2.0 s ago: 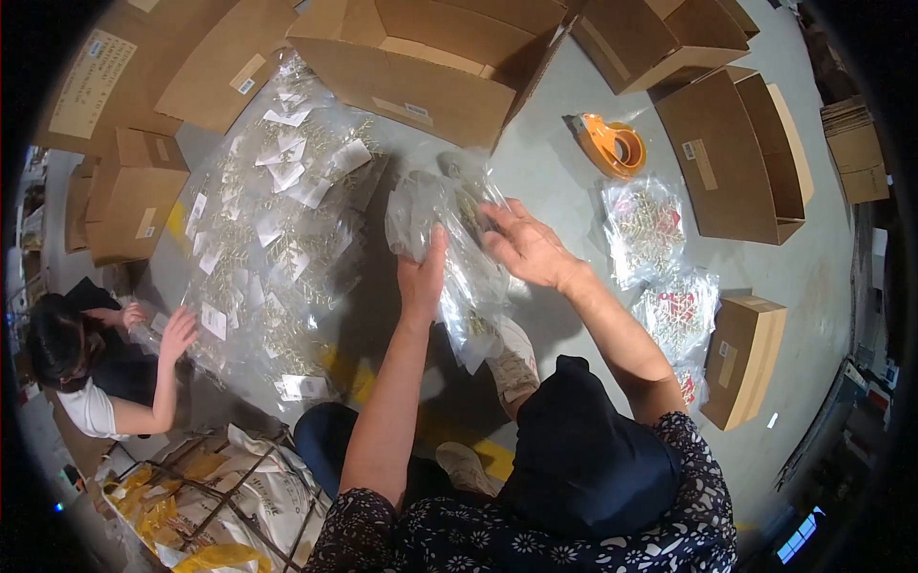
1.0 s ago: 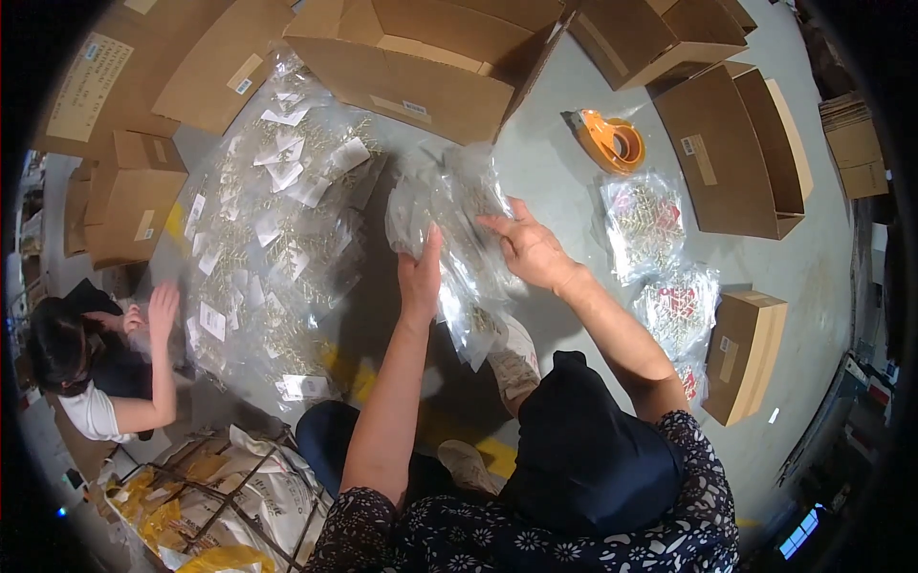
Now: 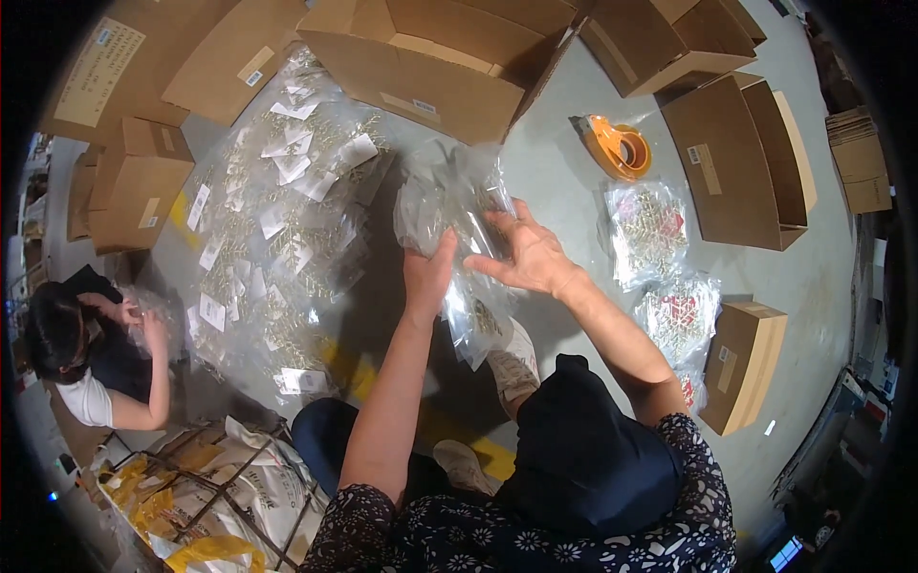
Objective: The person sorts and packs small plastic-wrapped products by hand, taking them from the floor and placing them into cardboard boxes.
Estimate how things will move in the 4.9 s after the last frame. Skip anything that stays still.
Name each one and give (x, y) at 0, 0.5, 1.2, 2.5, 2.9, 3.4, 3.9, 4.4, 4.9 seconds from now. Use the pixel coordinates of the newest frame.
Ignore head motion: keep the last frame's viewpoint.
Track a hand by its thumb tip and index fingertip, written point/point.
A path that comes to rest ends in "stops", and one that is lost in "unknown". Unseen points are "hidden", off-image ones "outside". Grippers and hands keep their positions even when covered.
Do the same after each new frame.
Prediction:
left hand: (451, 233)/(433, 209) (459, 235)/(440, 210) (421, 221)/(430, 213) unknown
right hand: (476, 264)/(496, 213) (486, 255)/(496, 211) (474, 288)/(491, 218) (466, 277)/(482, 221) (471, 268)/(482, 223) (503, 246)/(480, 218) (465, 287)/(488, 230) (497, 228)/(492, 232) (482, 262)/(496, 227)

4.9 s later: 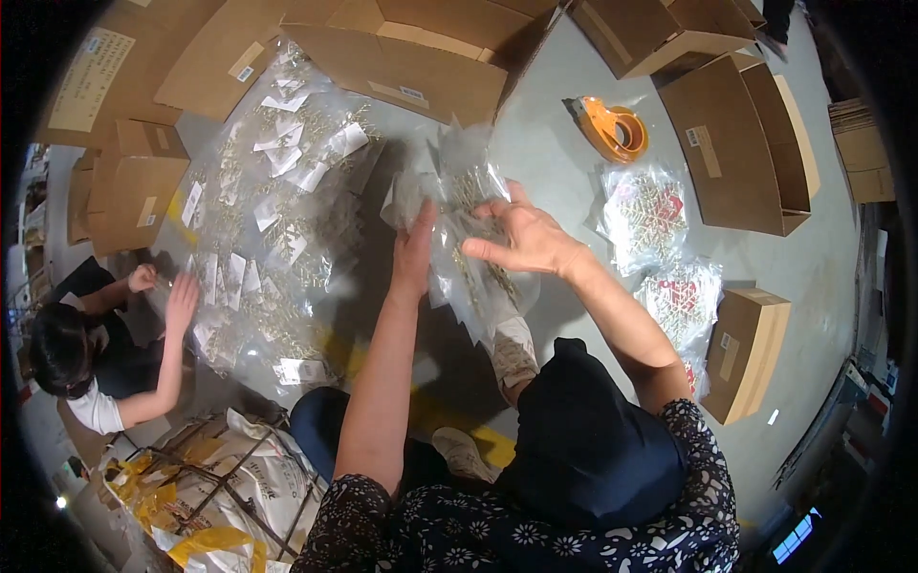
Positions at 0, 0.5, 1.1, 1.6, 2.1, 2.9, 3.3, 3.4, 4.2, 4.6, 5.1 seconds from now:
stack of bagged snowflake ornaments with red print: (472, 229) (472, 225) (473, 213) (456, 201) (508, 221) (512, 270) (512, 250) (510, 251) (487, 253) (473, 264) (468, 273)
stack of bagged gold snowflakes with white tags: (415, 209) (422, 204) (422, 200) (407, 236) (398, 250) stops
left hand: (429, 204)/(432, 201) (443, 208)/(432, 195) (447, 225)/(439, 205) (424, 253)/(406, 221) (386, 271)/(337, 255) (492, 276)/(492, 233) (490, 254)/(483, 213) (498, 265)/(490, 219) (456, 227)/(486, 220) (463, 257)/(481, 235) (465, 254)/(485, 243)
right hand: (474, 247)/(489, 211) (466, 261)/(487, 211) (477, 249)/(485, 210) (481, 236)/(480, 199) (512, 223)/(526, 206) (546, 279)/(548, 242) (540, 272)/(537, 238) (532, 273)/(533, 239) (504, 295)/(517, 235) (560, 235)/(547, 214) (535, 256)/(510, 229)

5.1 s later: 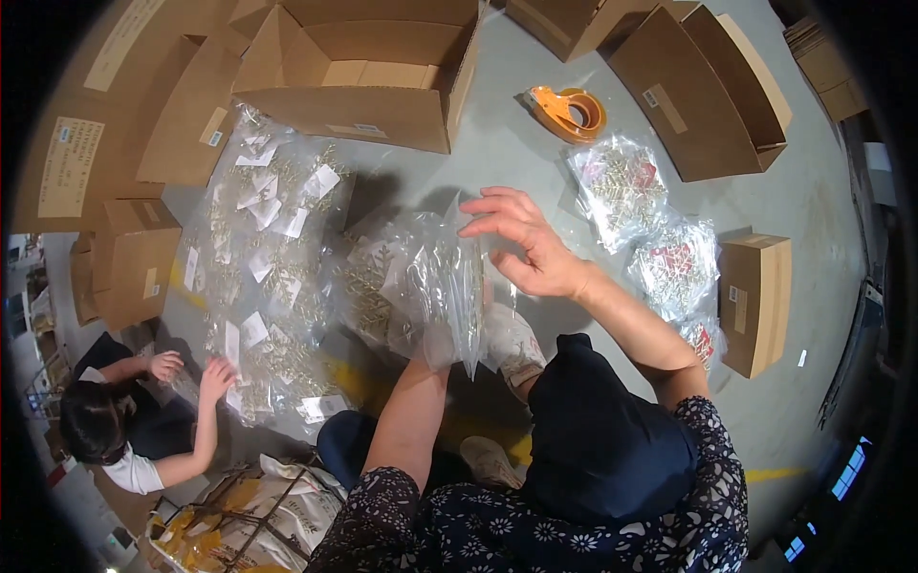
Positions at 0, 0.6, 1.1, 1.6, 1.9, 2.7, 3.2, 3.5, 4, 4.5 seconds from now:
stack of bagged snowflake ornaments with red print: (452, 284) (462, 286) (475, 283) (480, 281) (478, 281) (485, 284) (475, 287) stops
left hand: (445, 267)/(462, 252) (458, 284)/(479, 269) (466, 278)/(486, 261) (458, 273)/(487, 260) (457, 269)/(486, 257) (449, 262)/(487, 251) (449, 284)/(484, 267) (446, 275)/(480, 257) (446, 273)/(482, 261) (450, 277)/(490, 272)
right hand: (507, 254)/(475, 234) (503, 252)/(500, 247) (515, 254)/(491, 235) (516, 254)/(492, 245) (518, 249)/(500, 240) (493, 250)/(510, 246) (502, 250)/(509, 238) (520, 250)/(495, 198) (522, 257)/(489, 234) (517, 251)/(475, 231)

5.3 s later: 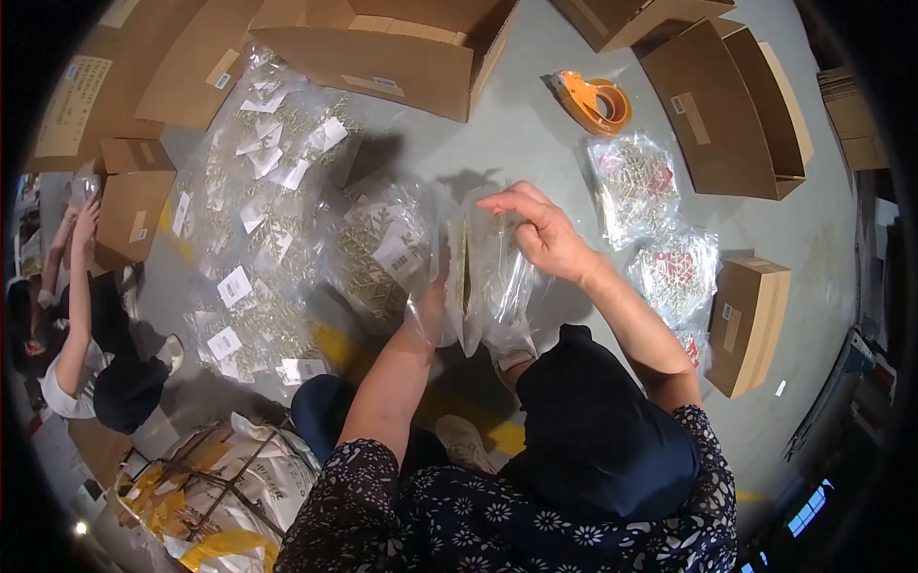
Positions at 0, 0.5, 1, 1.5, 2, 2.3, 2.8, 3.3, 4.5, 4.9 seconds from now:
stack of bagged snowflake ornaments with red print: (482, 268) (472, 270) (480, 273) (538, 225) (545, 239) (530, 244) (493, 251) (514, 221) (492, 219) (488, 239)
left hand: (451, 247)/(489, 242) (463, 243)/(499, 239) (472, 238)/(505, 231) (497, 196)/(491, 227) (409, 277)/(353, 260) (401, 292)/(367, 284) (412, 246)/(439, 232) (484, 242)/(486, 201) (464, 193)/(492, 188) (491, 230)/(500, 206)
right hand: (531, 229)/(487, 208) (527, 227)/(481, 204) (521, 230)/(481, 224) (557, 241)/(567, 219) (573, 244)/(554, 243) (559, 248)/(542, 247) (510, 263)/(515, 233) (533, 243)/(553, 194) (504, 258)/(520, 231) (503, 313)/(533, 238)

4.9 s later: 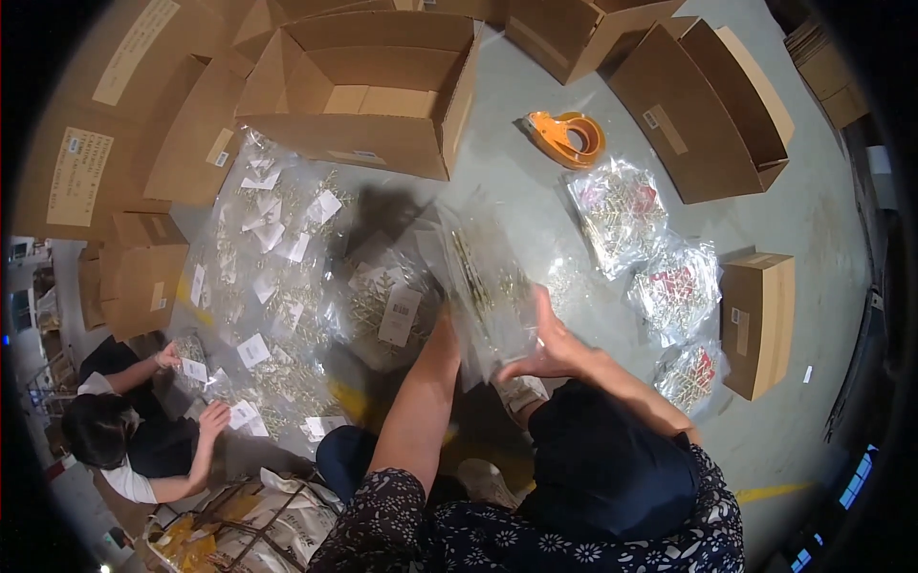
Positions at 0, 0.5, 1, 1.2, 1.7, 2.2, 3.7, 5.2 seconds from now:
stack of bagged snowflake ornaments with red print: (480, 291) (479, 293) (478, 295) (473, 297) (470, 300) (474, 298) (478, 308) (522, 221)
right hand: (502, 358)/(522, 284) (513, 302)/(506, 281) (517, 295)/(509, 292) (520, 300)/(492, 303) (506, 324)/(504, 310) (488, 334)/(512, 313) (486, 323)/(500, 296) (613, 241)/(632, 217)

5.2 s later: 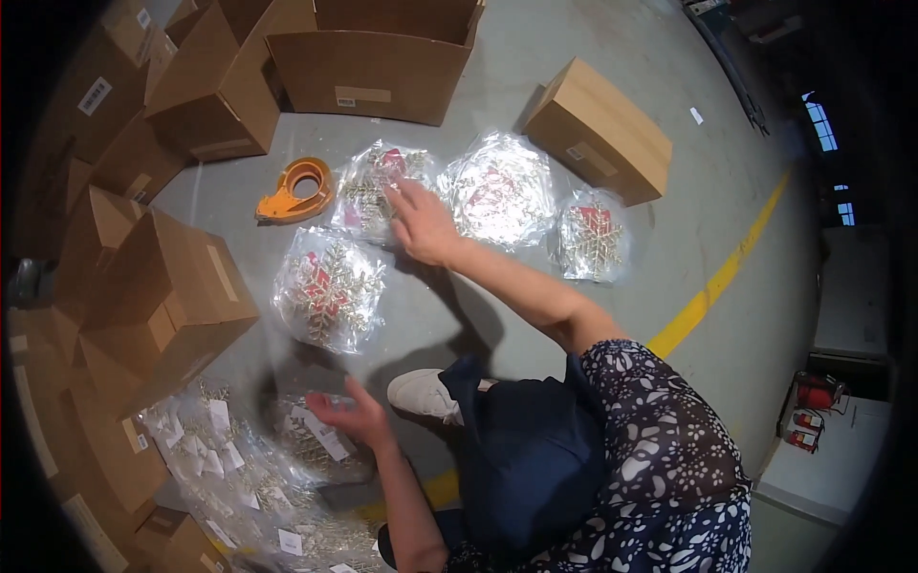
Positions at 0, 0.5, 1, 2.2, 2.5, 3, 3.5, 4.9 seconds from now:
stack of bagged gold snowflakes with white tags: (323, 435) (323, 435) (319, 438) (306, 447) (325, 457) (344, 441) (345, 445) (328, 452)
left hand: (349, 381)/(308, 396) (370, 462)/(350, 480) (347, 443)/(341, 470) (336, 456)/(318, 445) (317, 478)/(308, 453) (312, 436)/(309, 408) (308, 420)/(311, 393) (313, 412)/(312, 385)
right hand: (403, 225)/(397, 192) (569, 188)/(583, 167) (329, 368)/(323, 348) (341, 429)/(324, 423) (361, 491)/(315, 460) (292, 431)/(270, 415) (301, 421)/(275, 440) (317, 417)/(303, 427)

